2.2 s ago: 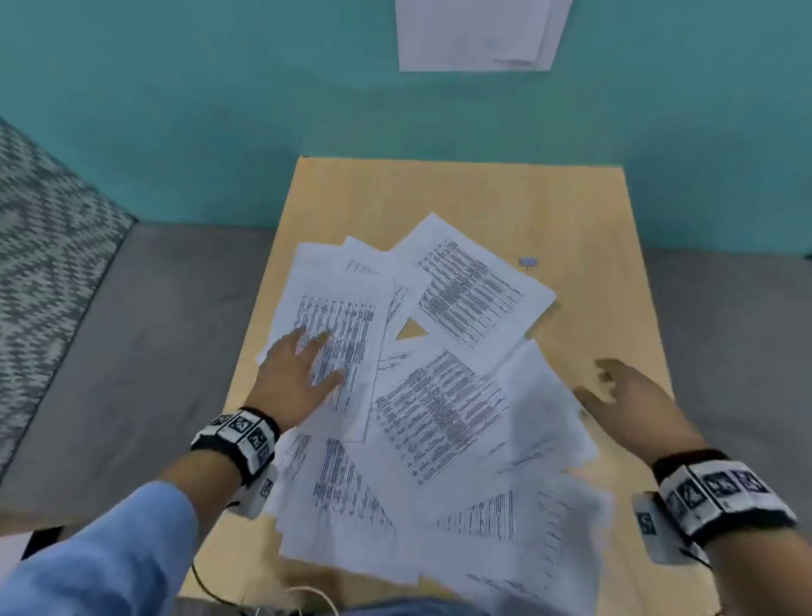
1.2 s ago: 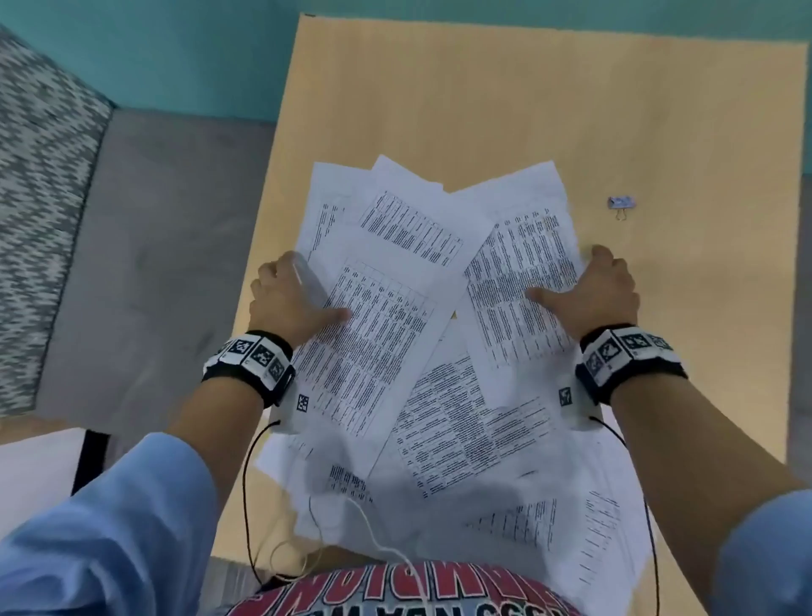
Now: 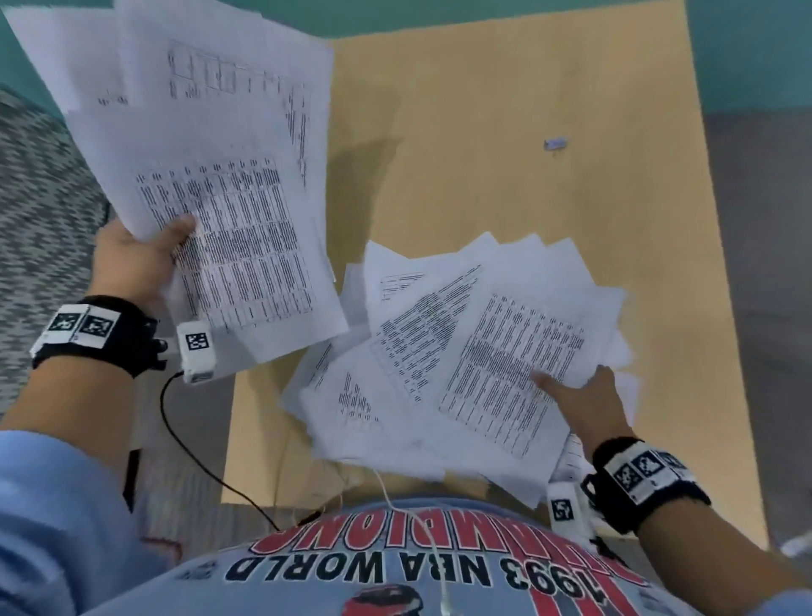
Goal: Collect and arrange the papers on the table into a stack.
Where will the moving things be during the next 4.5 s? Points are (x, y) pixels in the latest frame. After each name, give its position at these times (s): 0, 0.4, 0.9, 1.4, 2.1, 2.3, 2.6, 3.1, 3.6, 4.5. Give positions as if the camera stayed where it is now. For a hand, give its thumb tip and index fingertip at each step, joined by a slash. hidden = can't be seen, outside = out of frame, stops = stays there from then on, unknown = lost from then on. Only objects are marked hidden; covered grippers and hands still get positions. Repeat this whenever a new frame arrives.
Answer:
stack of printed white papers: (381, 292) (438, 338) (469, 354) (464, 355) (468, 358) (469, 358) (470, 360) (494, 341) (502, 229) (476, 281)
left hand: (191, 217)/(182, 207) (363, 306)/(355, 307) (429, 313)/(416, 298) (430, 329)/(423, 315) (437, 351)/(420, 283) (440, 356)/(414, 302) (441, 357)/(411, 293) (425, 320)/(403, 263) (395, 277)/(395, 252) (410, 326)/(380, 357)
right hand: (530, 369)/(584, 370) (542, 372)/(563, 360) (529, 381)/(551, 395) (523, 368)/(537, 367) (512, 352)/(533, 359) (511, 355)/(530, 350) (509, 358)/(526, 351) (550, 341)/(550, 319) (592, 307)/(600, 284) (522, 302)/(542, 282)

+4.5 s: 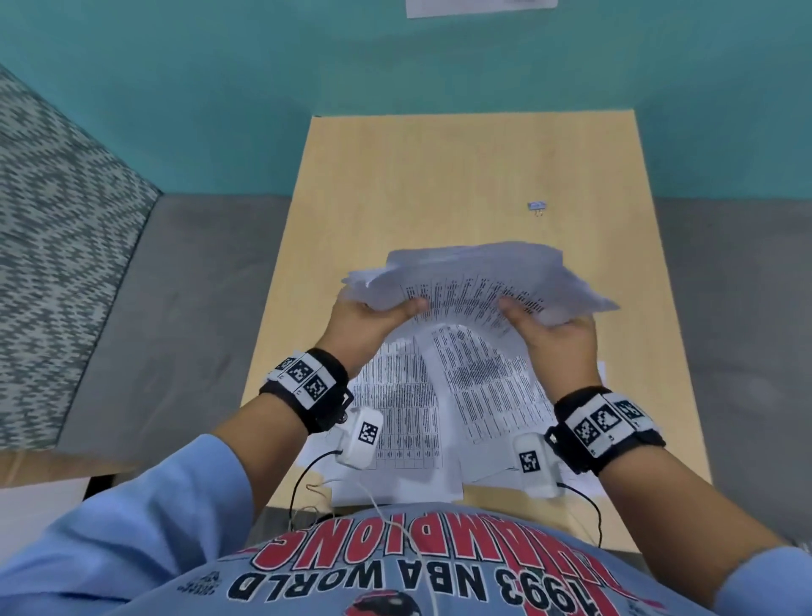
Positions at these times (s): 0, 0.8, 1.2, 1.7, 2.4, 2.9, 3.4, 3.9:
stack of printed white papers: (469, 286) (459, 297) (453, 295) (455, 310) (453, 319) (454, 293) (452, 259) (445, 297)
left hand: (416, 319)/(391, 342) (403, 291)/(400, 274) (349, 310)/(346, 288) (371, 304)/(367, 291) (376, 324)/(367, 303) (369, 297)/(366, 285) (374, 301)/(375, 277) (379, 311)/(367, 294)
right hand: (504, 303)/(520, 291) (520, 297)/(524, 318) (542, 315)/(547, 304) (543, 320)/(547, 310) (531, 335)/(537, 319) (546, 315)/(552, 291) (543, 311)/(541, 294) (528, 325)/(528, 319)

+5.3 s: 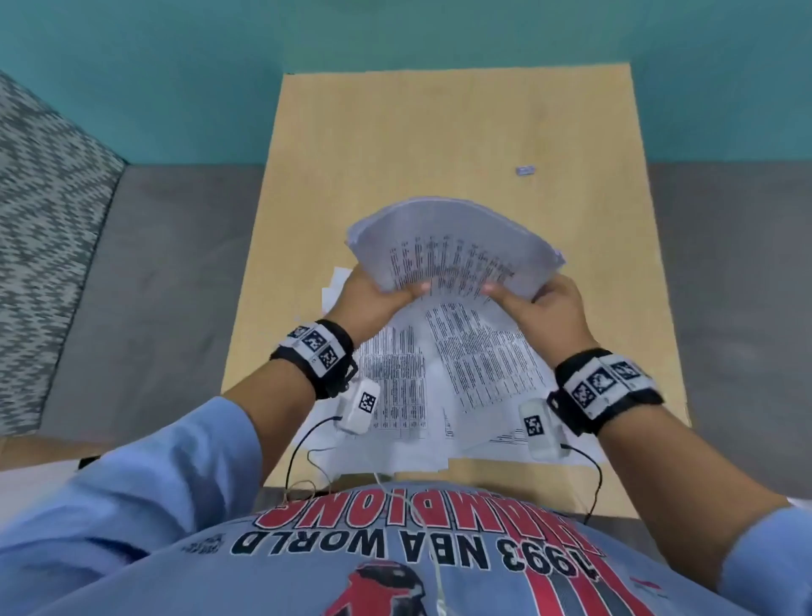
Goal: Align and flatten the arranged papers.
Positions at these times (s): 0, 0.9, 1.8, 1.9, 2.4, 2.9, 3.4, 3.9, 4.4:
stack of printed white papers: (452, 254) (528, 378) (491, 380) (484, 380) (510, 384) (520, 340) (436, 305) (435, 299) (437, 277)
left hand: (431, 283)/(423, 254) (367, 367)/(302, 346) (372, 336)/(362, 341) (386, 334)/(374, 338) (318, 317)/(323, 299) (264, 298)/(271, 283) (333, 293)/(334, 270) (371, 307)/(366, 280) (387, 296)/(384, 279)
right hand: (488, 283)/(500, 281) (566, 368)/(560, 352) (527, 373)/(527, 361) (519, 373)/(517, 362) (543, 375)/(548, 370) (559, 331)/(564, 339) (488, 293)/(493, 271) (484, 297)/(486, 272) (489, 290)/(495, 284)

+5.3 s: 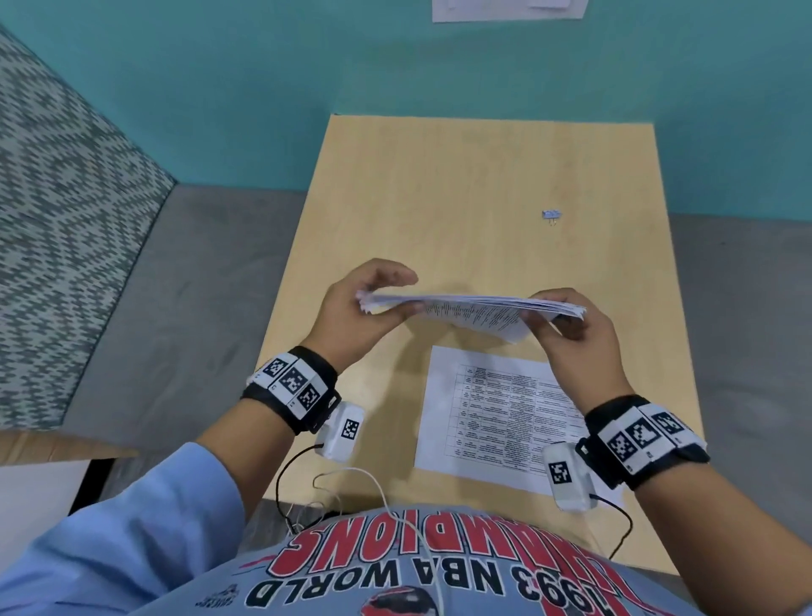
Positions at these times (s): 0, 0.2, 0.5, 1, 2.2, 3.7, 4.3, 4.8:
stack of printed white papers: (472, 311) (476, 306) (477, 314) (495, 288) (486, 288) (495, 346) (518, 283) (522, 256)
left hand: (414, 305)/(405, 282) (427, 284)/(423, 224) (426, 292)/(441, 299) (390, 293)/(394, 284) (460, 260)/(476, 231) (451, 311)/(461, 301) (446, 269)/(449, 262) (452, 283)/(443, 246)
right hand: (527, 315)/(530, 309) (534, 311)/(527, 302) (517, 307)/(518, 296) (575, 310)/(581, 295) (510, 283)/(509, 293) (576, 376)/(583, 370) (642, 330)/(602, 306) (582, 279)/(611, 255)

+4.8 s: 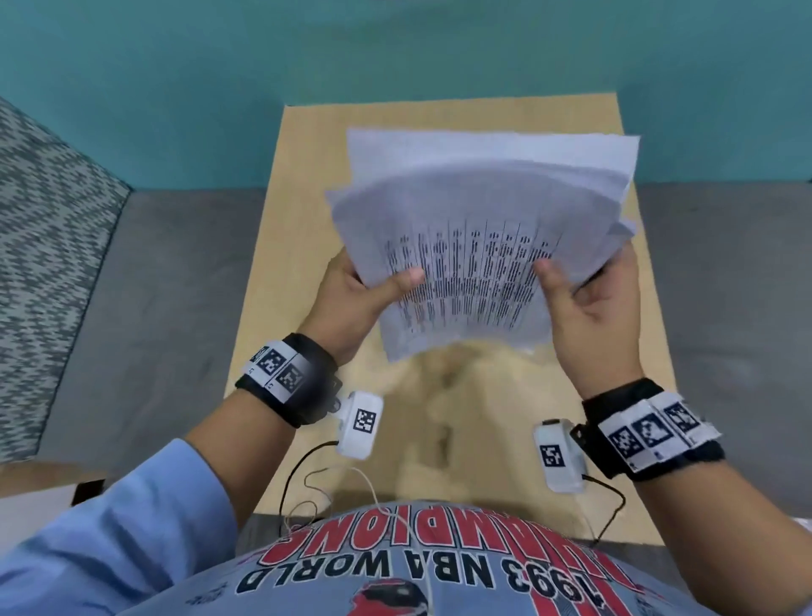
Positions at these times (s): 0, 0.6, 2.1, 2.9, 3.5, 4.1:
stack of printed white papers: (480, 248) (464, 313) (485, 270) (461, 270) (475, 311) (454, 293)
left hand: (411, 280)/(400, 242) (416, 272)/(420, 253) (431, 268)/(430, 240) (431, 264)/(434, 258) (348, 310)/(352, 297) (373, 297)/(366, 291)
right hand: (541, 268)/(568, 240) (527, 280)/(509, 266) (513, 276)/(507, 286) (503, 261)/(549, 163) (578, 299)/(575, 290) (532, 300)/(531, 297)

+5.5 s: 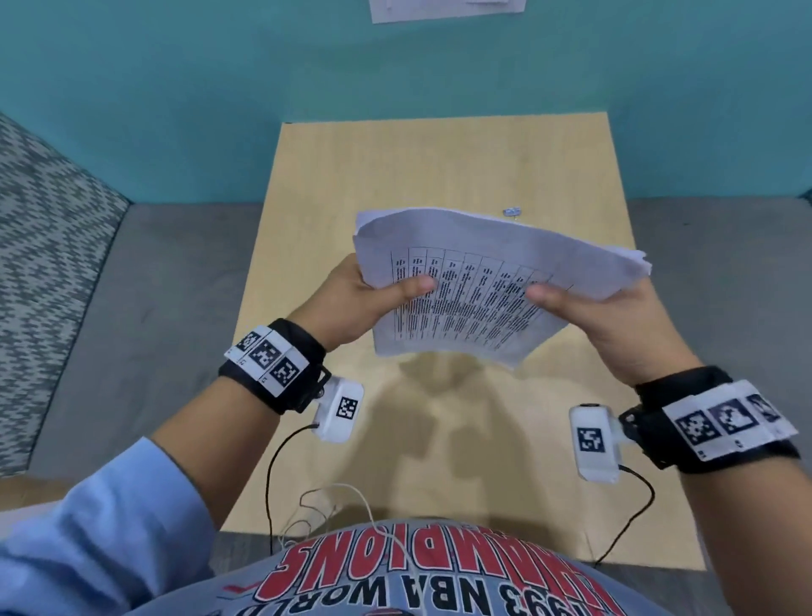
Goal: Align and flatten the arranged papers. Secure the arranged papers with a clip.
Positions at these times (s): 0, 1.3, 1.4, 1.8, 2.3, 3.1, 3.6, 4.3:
stack of printed white papers: (476, 286) (410, 289) (413, 292) (417, 296) (425, 327) (414, 388) (407, 398) (402, 398)
small lavender binder clip: (511, 212) (511, 212) (507, 211) (510, 237) (525, 324) (526, 319) (489, 322) (484, 302)
left hand: (425, 283)/(430, 266) (386, 250)/(380, 259) (388, 255)/(382, 265) (394, 258)/(387, 269) (394, 280)/(397, 275) (384, 332)/(388, 323) (380, 344)/(385, 335) (380, 346)/(384, 340)
right hand: (539, 293)/(538, 258) (521, 216)/(519, 196) (514, 212)/(514, 203) (515, 235)/(511, 238) (533, 312)/(525, 310) (531, 328)/(530, 316) (489, 329)/(491, 326) (480, 332)/(494, 305)

